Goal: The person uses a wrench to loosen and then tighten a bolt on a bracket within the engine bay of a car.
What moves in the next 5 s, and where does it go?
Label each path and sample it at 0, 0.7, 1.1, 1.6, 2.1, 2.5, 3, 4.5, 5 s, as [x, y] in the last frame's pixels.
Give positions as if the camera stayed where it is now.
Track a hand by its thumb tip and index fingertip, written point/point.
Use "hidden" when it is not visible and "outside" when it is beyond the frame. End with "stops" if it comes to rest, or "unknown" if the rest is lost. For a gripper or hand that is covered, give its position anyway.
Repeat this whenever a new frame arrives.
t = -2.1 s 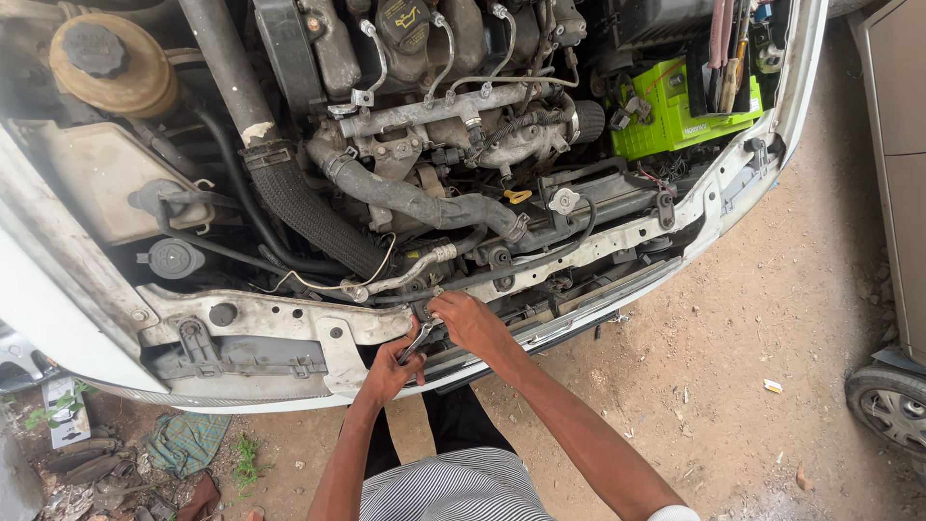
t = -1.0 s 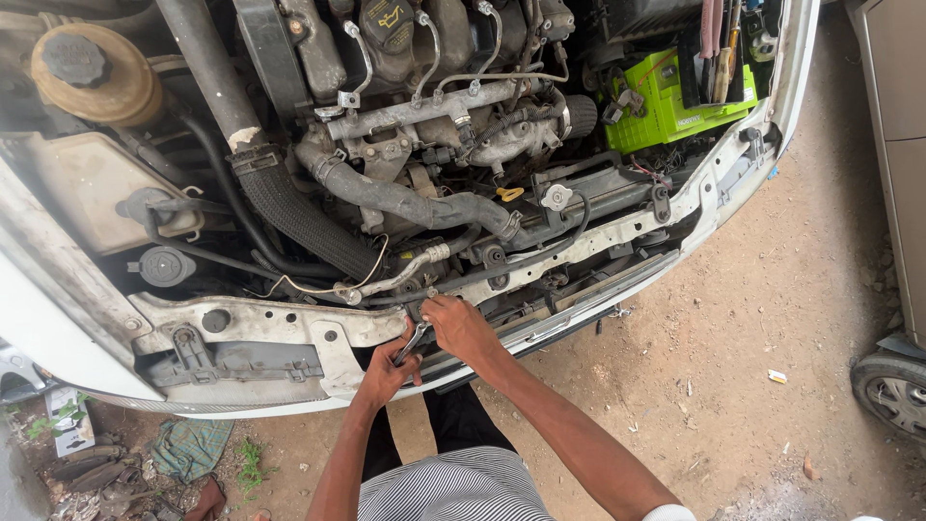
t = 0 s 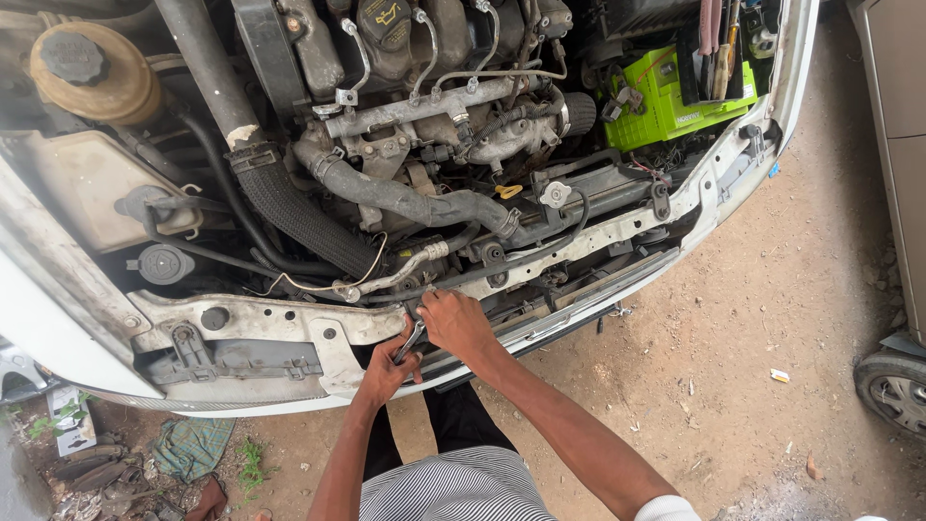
left hand: [418, 358]/[416, 321] [418, 358]/[424, 344] [418, 355]/[421, 330] [416, 357]/[415, 321] [416, 357]/[418, 327] [417, 356]/[415, 320] [418, 356]/[422, 342] stops
right hand: [421, 310]/[433, 309] [415, 303]/[434, 313] [411, 302]/[430, 310] [413, 317]/[431, 309] [414, 314]/[418, 308] stops

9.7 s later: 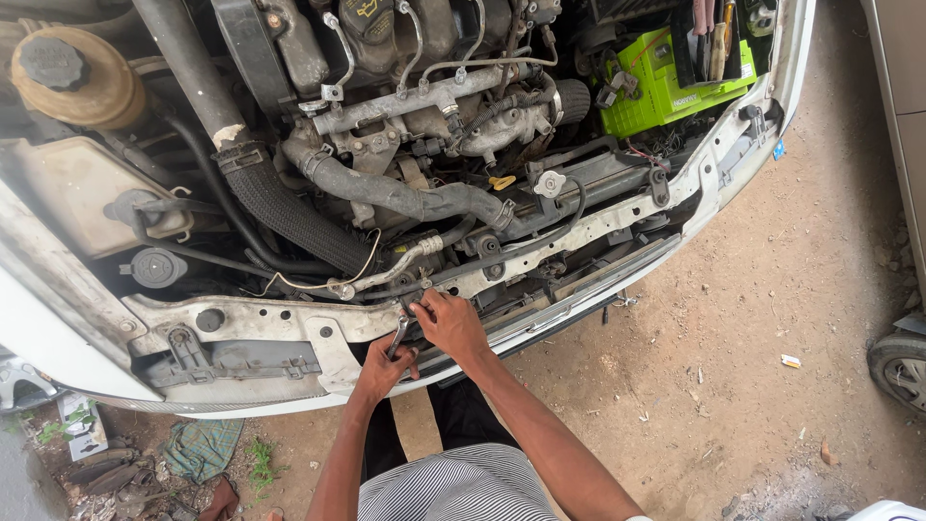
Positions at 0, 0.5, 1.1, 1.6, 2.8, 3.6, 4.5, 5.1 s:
right hand: [414, 309]/[428, 311] [411, 309]/[431, 312] [418, 311]/[416, 293] [418, 310]/[428, 295] [425, 312]/[424, 301] stops

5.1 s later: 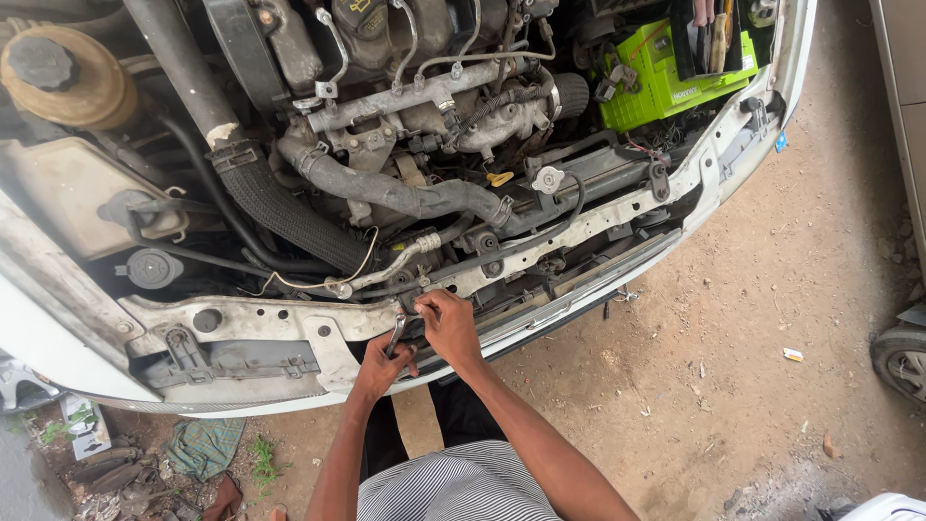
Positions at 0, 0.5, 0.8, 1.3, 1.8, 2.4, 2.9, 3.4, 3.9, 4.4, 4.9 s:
silver ring wrench: [396, 334] [397, 334] [397, 334] [396, 335] [396, 335] [394, 335] [395, 336] [393, 335] [394, 335] [394, 344] [435, 369]
left hand: [415, 349]/[417, 346] [415, 349]/[415, 349] [414, 348]/[415, 348] [414, 349]/[418, 344] [413, 349]/[416, 345] [413, 348]/[416, 344] [412, 348]/[415, 344] [412, 350]/[415, 343] [413, 348]/[415, 340] [406, 344]/[410, 330] [421, 345]/[446, 341]
right hand: [419, 306]/[420, 305] [416, 306]/[419, 308] [414, 305]/[418, 307] [411, 306]/[418, 310] [407, 300]/[418, 303] [403, 305]/[430, 311] [411, 309]/[419, 306] [407, 306]/[427, 307] [412, 307]/[428, 306] [424, 312]/[438, 319] [447, 378]/[448, 382]

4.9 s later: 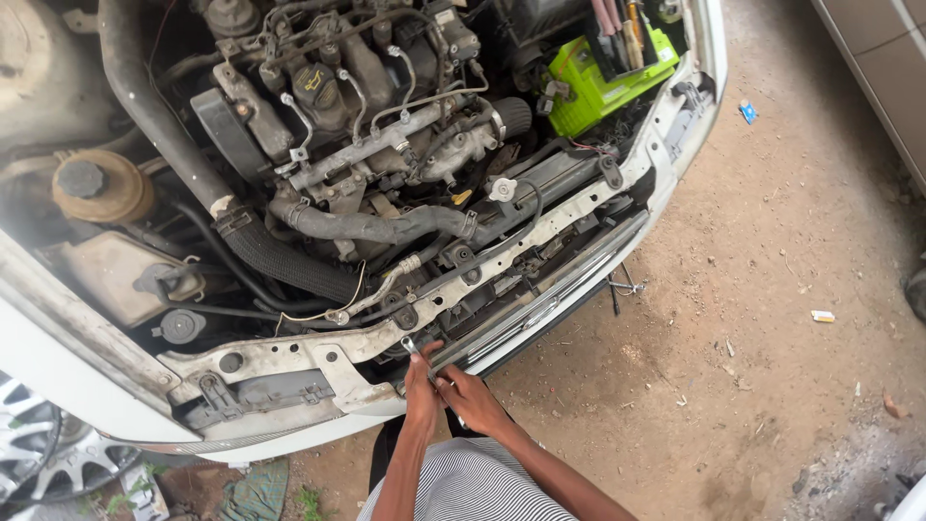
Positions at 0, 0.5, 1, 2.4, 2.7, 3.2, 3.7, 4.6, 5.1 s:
silver ring wrench: [431, 376] [437, 342] [434, 343] [422, 362] [413, 381] [374, 370] [339, 324] [364, 285] [427, 293]
left hand: [414, 356]/[440, 351] [397, 369]/[406, 366] [409, 345]/[403, 338] [393, 394]/[398, 390] [396, 400]/[402, 400] [352, 403]/[358, 409] [300, 318]/[290, 325] [336, 247]/[322, 234] [464, 264]/[466, 250]
right hand: [440, 382]/[444, 387] [452, 350]/[450, 356] [452, 352]/[450, 358] [432, 376]/[424, 378] [414, 374]/[404, 382] [448, 368]/[445, 372] [492, 362]/[487, 366] [471, 333]/[465, 338] [490, 321]/[484, 323]

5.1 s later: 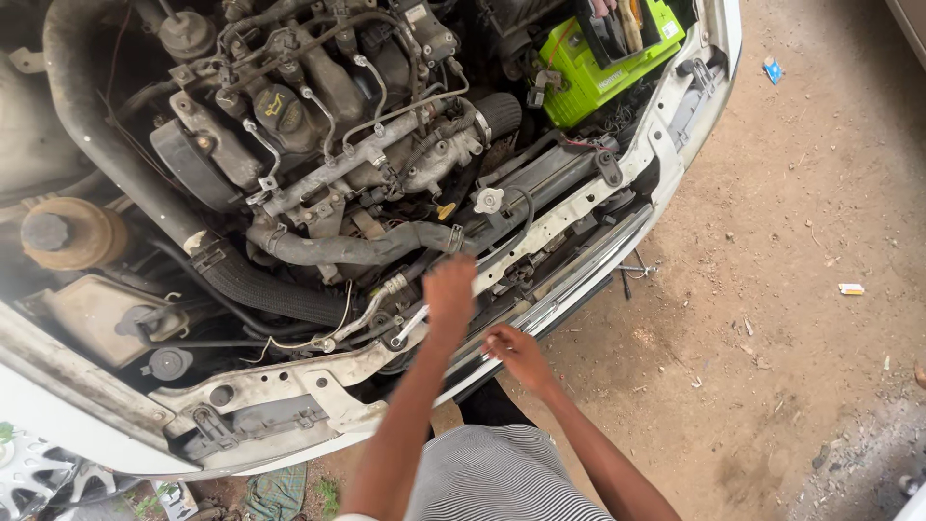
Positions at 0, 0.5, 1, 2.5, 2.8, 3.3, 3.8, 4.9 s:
silver ring wrench: [422, 313] [444, 349] [413, 388] [381, 279] [408, 277] [405, 289] [414, 292] [444, 343]
thin beige wire: [317, 342] [317, 342] [317, 342] [319, 282] [383, 263] [378, 224] [410, 226] [410, 226]
left hand: [460, 278]/[462, 263] [489, 374]/[497, 351] [432, 450]/[441, 430] [394, 285]/[367, 271] [412, 287]/[406, 269] [348, 267]/[341, 264] [392, 342]/[388, 346] [385, 350]/[389, 339]
right hand: [491, 337]/[485, 339] [510, 346]/[502, 349] [423, 387]/[420, 381] [390, 338]/[394, 362] [399, 346]/[412, 360] [441, 290]/[438, 285] [438, 268]/[430, 268] [466, 350]/[463, 340]

